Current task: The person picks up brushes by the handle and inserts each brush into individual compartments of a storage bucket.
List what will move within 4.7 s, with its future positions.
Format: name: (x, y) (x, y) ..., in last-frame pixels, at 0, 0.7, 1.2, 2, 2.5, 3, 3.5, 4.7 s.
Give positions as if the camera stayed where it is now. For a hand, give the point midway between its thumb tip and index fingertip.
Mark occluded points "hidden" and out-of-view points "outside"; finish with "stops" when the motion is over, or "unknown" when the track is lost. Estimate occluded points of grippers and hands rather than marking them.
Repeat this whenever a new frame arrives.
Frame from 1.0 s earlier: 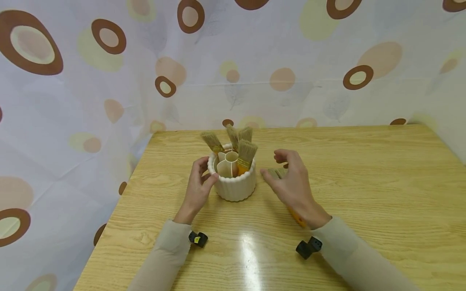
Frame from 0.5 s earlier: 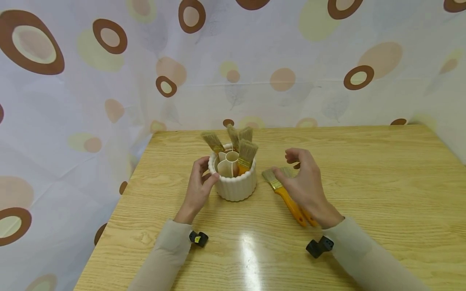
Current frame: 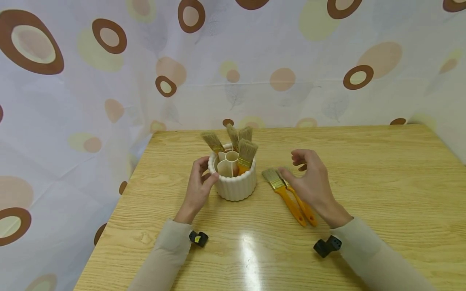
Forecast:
right hand: (289, 161) (298, 163) (300, 164) (299, 167) (297, 174) (295, 178) (294, 181) (298, 182)

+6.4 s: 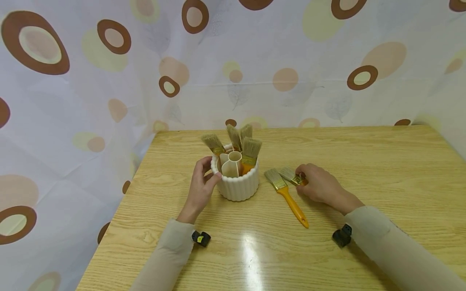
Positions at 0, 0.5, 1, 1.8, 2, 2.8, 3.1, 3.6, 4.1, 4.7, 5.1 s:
paintbrush with orange handle: (306, 184) (306, 183) (307, 180) (308, 176) (309, 175) (310, 172) (311, 171) (311, 170) (309, 169) (308, 168) (305, 167)
right hand: (300, 179) (300, 180) (301, 177) (302, 172) (302, 171) (304, 166) (305, 165) (304, 163) (304, 161) (302, 160) (300, 158)

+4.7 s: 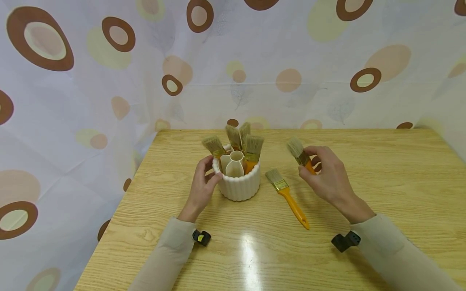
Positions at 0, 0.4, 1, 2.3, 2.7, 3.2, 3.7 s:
paintbrush with orange handle: (310, 168) (308, 167) (304, 164) (293, 156) (288, 155) (282, 152) (271, 150)
right hand: (305, 160) (302, 158) (299, 156) (289, 147) (284, 145) (278, 143) (271, 140)

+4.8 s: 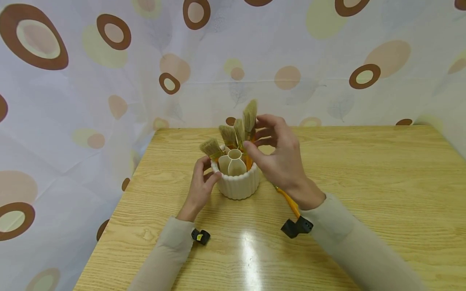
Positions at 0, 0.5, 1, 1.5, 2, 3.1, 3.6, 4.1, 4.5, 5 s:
paintbrush with orange handle: (250, 142) (243, 148) (240, 156) (238, 160) (238, 162) (237, 167) (237, 168) stops
right hand: (254, 133) (250, 137) (245, 143) (243, 149) (244, 152) (241, 161) (241, 162) (243, 162) (247, 162) (256, 161)

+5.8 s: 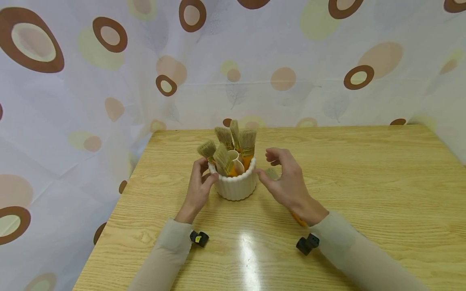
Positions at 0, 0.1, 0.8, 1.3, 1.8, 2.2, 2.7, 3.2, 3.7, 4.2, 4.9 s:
right hand: (266, 161) (267, 161) (279, 161) (285, 162) (288, 163) (288, 165) (287, 169) (284, 173) (281, 178) (280, 184) (287, 185)

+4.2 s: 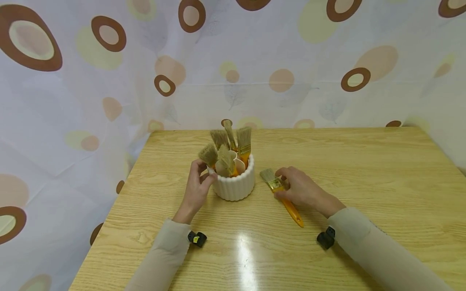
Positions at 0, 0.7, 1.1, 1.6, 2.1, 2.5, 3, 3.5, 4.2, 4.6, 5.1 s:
paintbrush with orange handle: (282, 196) (287, 190) (287, 189) (289, 188) (289, 187) (289, 187) (292, 180) (297, 172) (299, 166) (299, 163) (299, 161)
right hand: (278, 184) (285, 185) (281, 185) (284, 183) (284, 182) (284, 181) (286, 177) (291, 165) (295, 157) (294, 154) (295, 151)

